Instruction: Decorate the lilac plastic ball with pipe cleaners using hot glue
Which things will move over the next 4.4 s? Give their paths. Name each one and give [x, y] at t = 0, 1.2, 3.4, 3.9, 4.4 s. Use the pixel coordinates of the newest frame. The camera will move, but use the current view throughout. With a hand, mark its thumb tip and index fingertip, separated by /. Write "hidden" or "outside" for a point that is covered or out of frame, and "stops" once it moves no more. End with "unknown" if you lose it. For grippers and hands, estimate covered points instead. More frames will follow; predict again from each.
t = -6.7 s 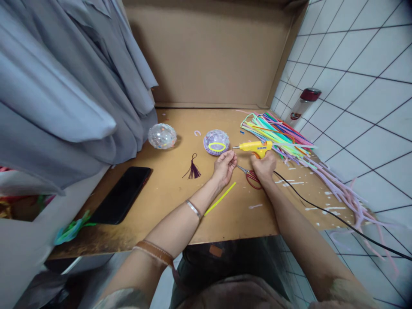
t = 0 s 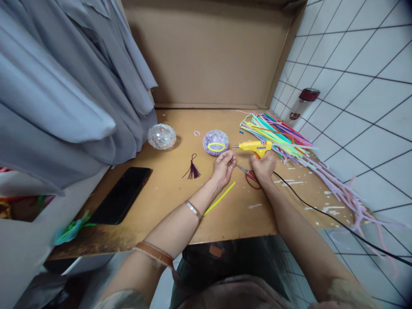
yellow hot glue gun: [256, 147] [257, 154] stops
right hand: [253, 154]/[258, 153] [254, 153]/[262, 150] [220, 132]/[221, 128] stops

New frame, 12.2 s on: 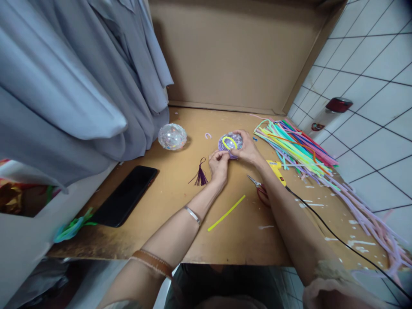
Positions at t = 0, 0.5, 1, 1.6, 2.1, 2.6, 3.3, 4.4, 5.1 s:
left hand: [227, 154]/[228, 155] [225, 157]/[218, 152] [218, 153]/[211, 149] [225, 152]/[218, 148] [225, 153]/[219, 148] [225, 153]/[219, 148] [225, 152]/[219, 147] [221, 149]/[219, 147] [222, 150]/[217, 144]
right hand: [230, 151]/[231, 134] [231, 151]/[232, 134] [231, 151]/[232, 134] [231, 151]/[232, 134] [231, 151]/[232, 134] [232, 151]/[233, 134] [234, 148]/[233, 135] [235, 136]/[231, 133] [235, 137]/[234, 132]

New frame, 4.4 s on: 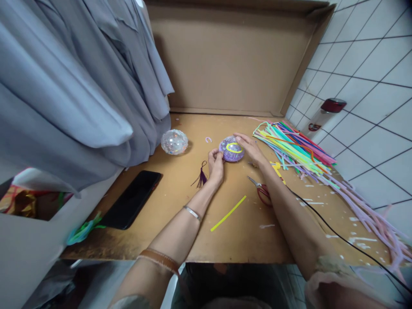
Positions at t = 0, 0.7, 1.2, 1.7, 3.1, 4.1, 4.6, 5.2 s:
right hand: [234, 139]/[230, 136] [234, 140]/[233, 135] [236, 142]/[237, 139] [237, 142]/[240, 138] [237, 146]/[238, 139] [237, 146]/[238, 139] [239, 144]/[240, 138] [255, 147]/[252, 152]

